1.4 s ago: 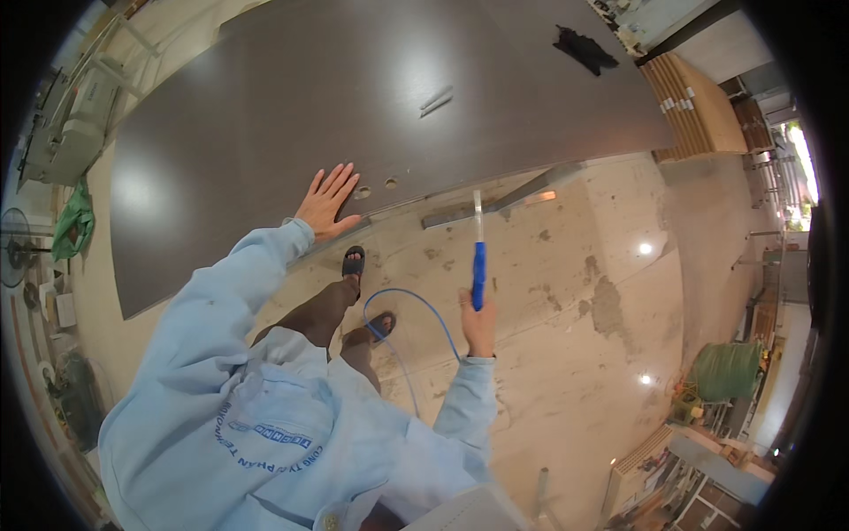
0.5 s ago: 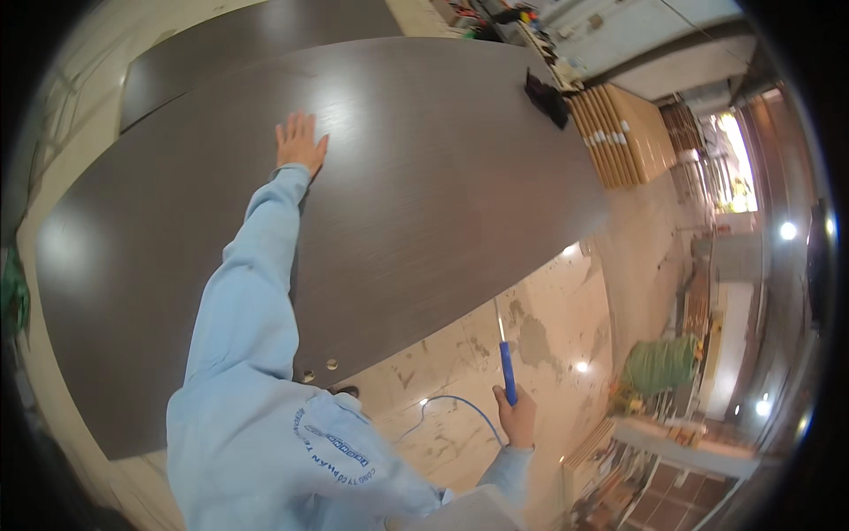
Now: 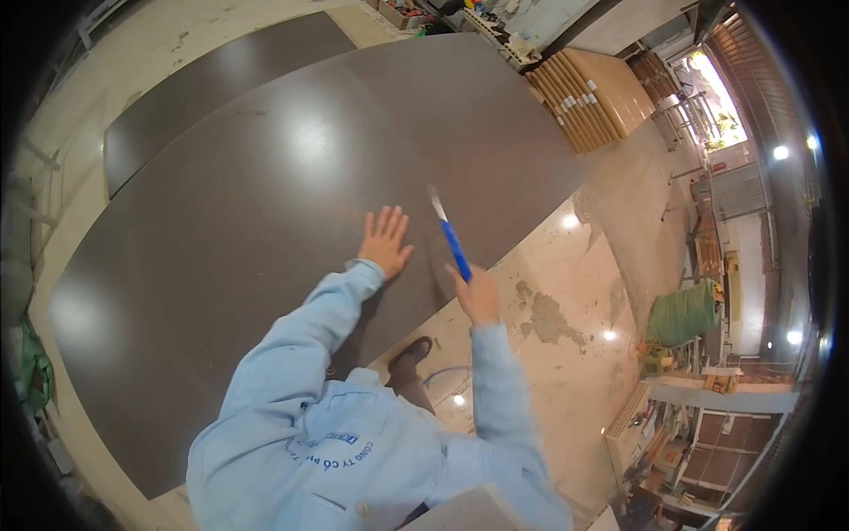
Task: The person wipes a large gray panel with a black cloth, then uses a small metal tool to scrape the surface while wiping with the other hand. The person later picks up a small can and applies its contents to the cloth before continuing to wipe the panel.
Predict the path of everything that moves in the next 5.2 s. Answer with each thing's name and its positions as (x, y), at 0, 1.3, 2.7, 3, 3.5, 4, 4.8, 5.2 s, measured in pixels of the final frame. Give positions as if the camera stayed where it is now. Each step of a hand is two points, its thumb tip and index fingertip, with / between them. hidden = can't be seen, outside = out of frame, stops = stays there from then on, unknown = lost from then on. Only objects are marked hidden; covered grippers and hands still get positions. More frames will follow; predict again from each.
blue air blow gun with hose: (454, 246) (529, 225) (576, 313) stops
black cloth: (468, 113) (468, 113) (468, 113) (468, 113) (468, 113) (468, 113) (503, 123) (534, 84)
left hand: (409, 249)/(404, 217) (528, 153)/(517, 131) (501, 114)/(489, 100) (501, 118)/(490, 102) (481, 79)/(470, 63) (475, 61)/(461, 41) (480, 60)/(464, 46) (491, 54)/(477, 56)
right hand: (448, 270)/(458, 279) (582, 217)/(586, 222) (593, 261)/(594, 265) (572, 191)/(569, 195) (551, 124)/(549, 127) (485, 131)/(480, 132) (506, 125)/(501, 129) (526, 70)/(523, 73)

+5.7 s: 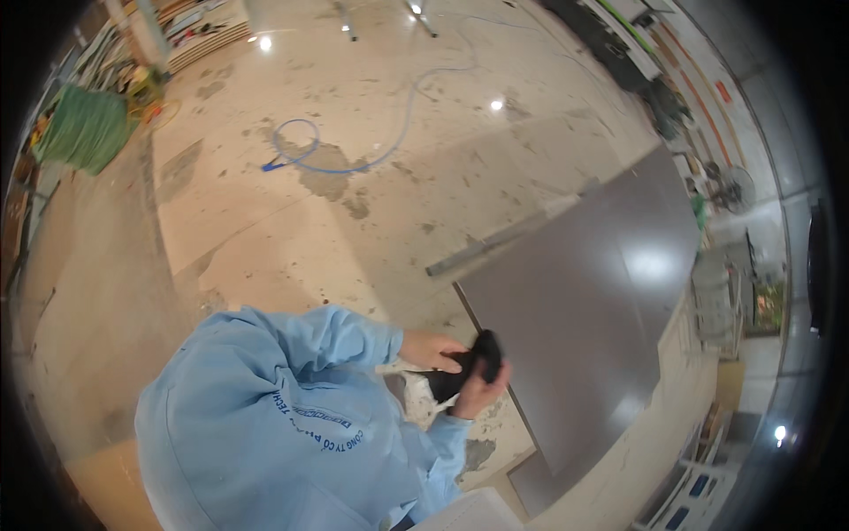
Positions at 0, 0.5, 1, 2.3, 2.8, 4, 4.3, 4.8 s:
black cloth: (471, 366) (521, 303) (560, 265) (595, 244) (588, 214) (633, 310) (651, 255) (636, 158)
small metal scraper blade: hidden hidden hidden (667, 311) (667, 311) (652, 306) (678, 262) (662, 168)
left hand: (459, 367)/(466, 363) (317, 225)/(313, 227) (307, 192)/(306, 198) (470, 53)/(465, 56) (631, 136)/(631, 138) (645, 180)/(652, 186) (643, 184)/(650, 189) (631, 163)/(631, 175)
right hand: (485, 358)/(499, 355) (535, 297)/(553, 298) (579, 253)/(594, 261) (599, 228)/(607, 236) (615, 226)/(601, 232) (643, 312)/(641, 315) (668, 263)/(665, 267) (648, 171)/(645, 173)

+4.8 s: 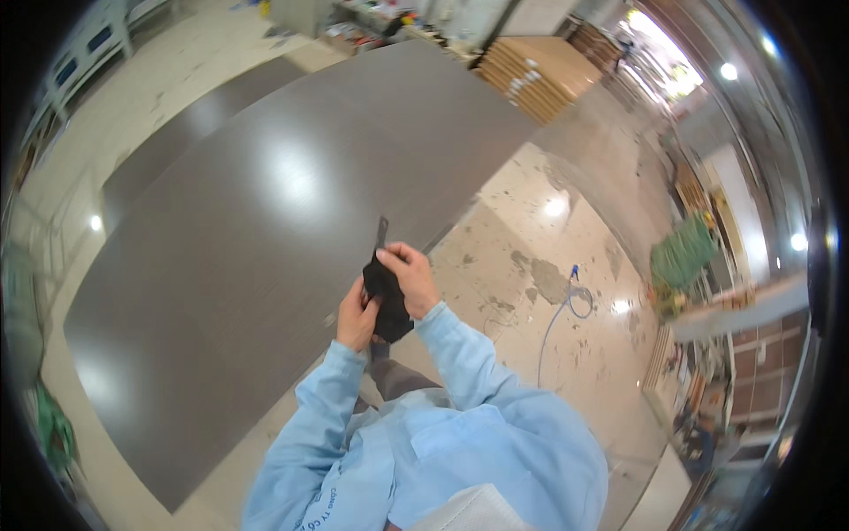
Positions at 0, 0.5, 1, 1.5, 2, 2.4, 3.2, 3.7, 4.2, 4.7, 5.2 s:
black cloth: (386, 299) (397, 223) (432, 155) (454, 95) (413, 112) (420, 110) stops
small metal scraper blade: (382, 234) (528, 218) (577, 195) (566, 111) (463, 52) (409, 41) (421, 44) (413, 43) (417, 44) (434, 58) (419, 53)
left hand: (382, 297)/(377, 274) (389, 205)/(382, 207) (447, 158)/(438, 142) (472, 96)/(462, 85) (415, 108)/(402, 101) (421, 111)/(408, 103) stops
right hand: (380, 253)/(378, 256) (516, 232)/(513, 231) (568, 215)/(567, 213) (565, 128)/(563, 126) (461, 59)/(459, 58) (409, 47)/(407, 46) (419, 50)/(417, 48) (412, 48)/(410, 47) (415, 49)/(413, 47) (432, 67)/(429, 64) (420, 59)/(417, 58)

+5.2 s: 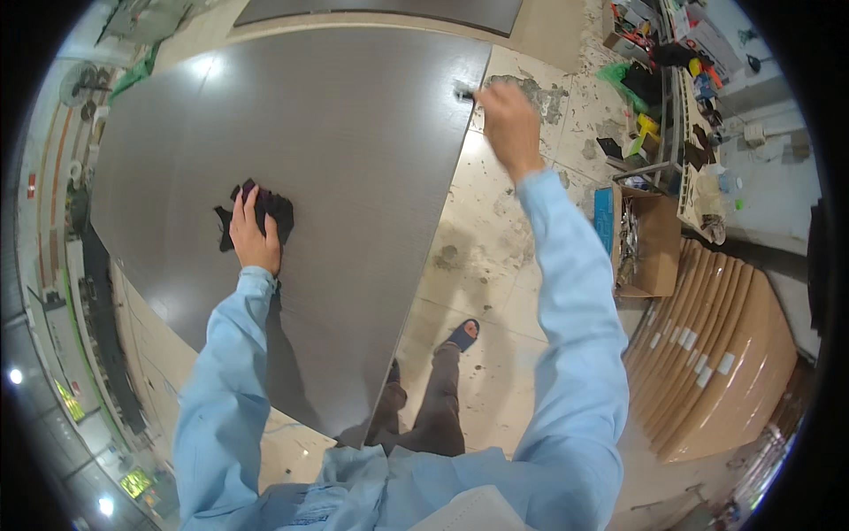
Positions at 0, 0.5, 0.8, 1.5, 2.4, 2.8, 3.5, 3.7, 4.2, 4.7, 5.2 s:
black cloth: (257, 216) (257, 221) (258, 221) (257, 222) (272, 339) stops
small metal scraper blade: (467, 93) (458, 153) (389, 352) hidden (378, 398) (394, 350) (388, 363) (386, 366) (387, 358) (371, 406) (369, 447)
left hand: (268, 215)/(255, 187) (268, 210)/(254, 184) (268, 208)/(254, 183) (273, 197)/(258, 174) (289, 307)/(272, 282) (291, 297)/(273, 273) stops
right hand: (490, 111)/(478, 102) (467, 179)/(464, 168) (410, 355)/(394, 346) (450, 279)/(435, 268) (401, 411)/(388, 408) (411, 365)/(400, 360) (404, 419)/(390, 415) (404, 378)/(392, 372) (406, 367)/(392, 361) (391, 416)/(380, 411) (382, 433)/(374, 435)

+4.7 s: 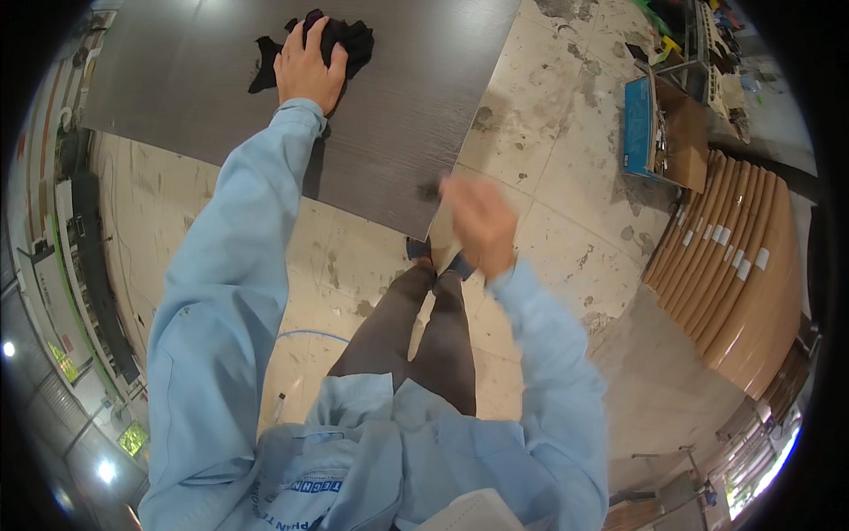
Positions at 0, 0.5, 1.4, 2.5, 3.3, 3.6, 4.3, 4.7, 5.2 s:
black cloth: (314, 50) (314, 47) (332, 41) (345, 47) stops
small metal scraper blade: (432, 190) (429, 252) (454, 248) (480, 246) (416, 229) (425, 231) (410, 228) (404, 229) (430, 235)
left hand: (340, 47)/(323, 19) (338, 42)/(322, 16) (352, 41)/(336, 9) (487, 223)/(487, 224) (434, 213)/(435, 212) (439, 214)/(441, 212) (439, 212)/(441, 211) (438, 226)/(440, 228) (445, 237)/(452, 238)
right hand: (459, 212)/(448, 193) (449, 230)/(442, 221) (462, 251)/(461, 247) (484, 265)/(457, 247) (404, 241)/(398, 236) (413, 243)/(407, 240) (407, 240)/(407, 236) (385, 234)/(385, 232) (397, 236)/(397, 235)

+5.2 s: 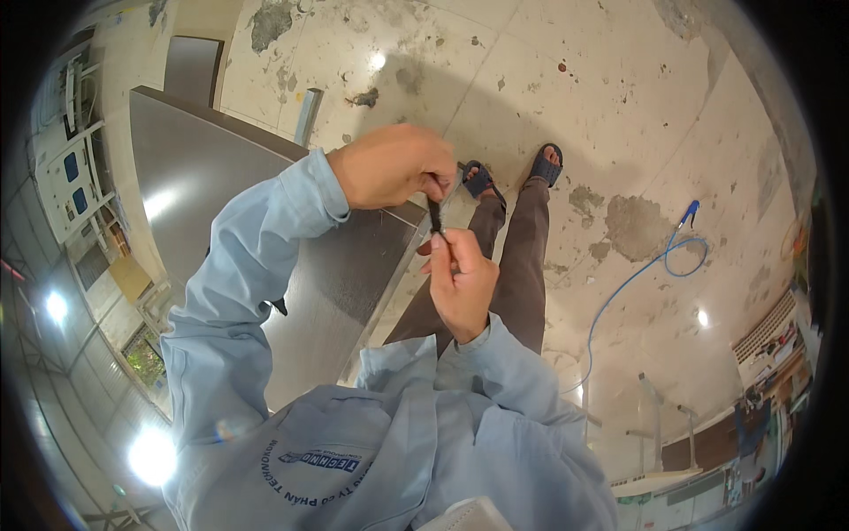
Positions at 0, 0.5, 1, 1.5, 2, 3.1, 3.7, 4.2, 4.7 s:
small metal scraper blade: (435, 215) (419, 243) (519, 187) (501, 138) (498, 177) (422, 205) (309, 240) (349, 332) (355, 316)
left hand: (430, 205)/(431, 197) (398, 212)/(397, 206) (406, 251)/(382, 182) (411, 272)/(384, 191) (437, 278)/(421, 220) (435, 228)/(408, 185) (316, 256)/(293, 252) (372, 330)/(361, 331) (375, 319)/(368, 324)
right hand: (436, 250)/(437, 248) (437, 244)/(436, 241) (523, 220)/(514, 221) (506, 174)/(502, 169) (502, 194)/(500, 188) (445, 222)/(439, 203) (306, 224)/(315, 225) (333, 322)/(336, 334) (334, 297)/(341, 313)

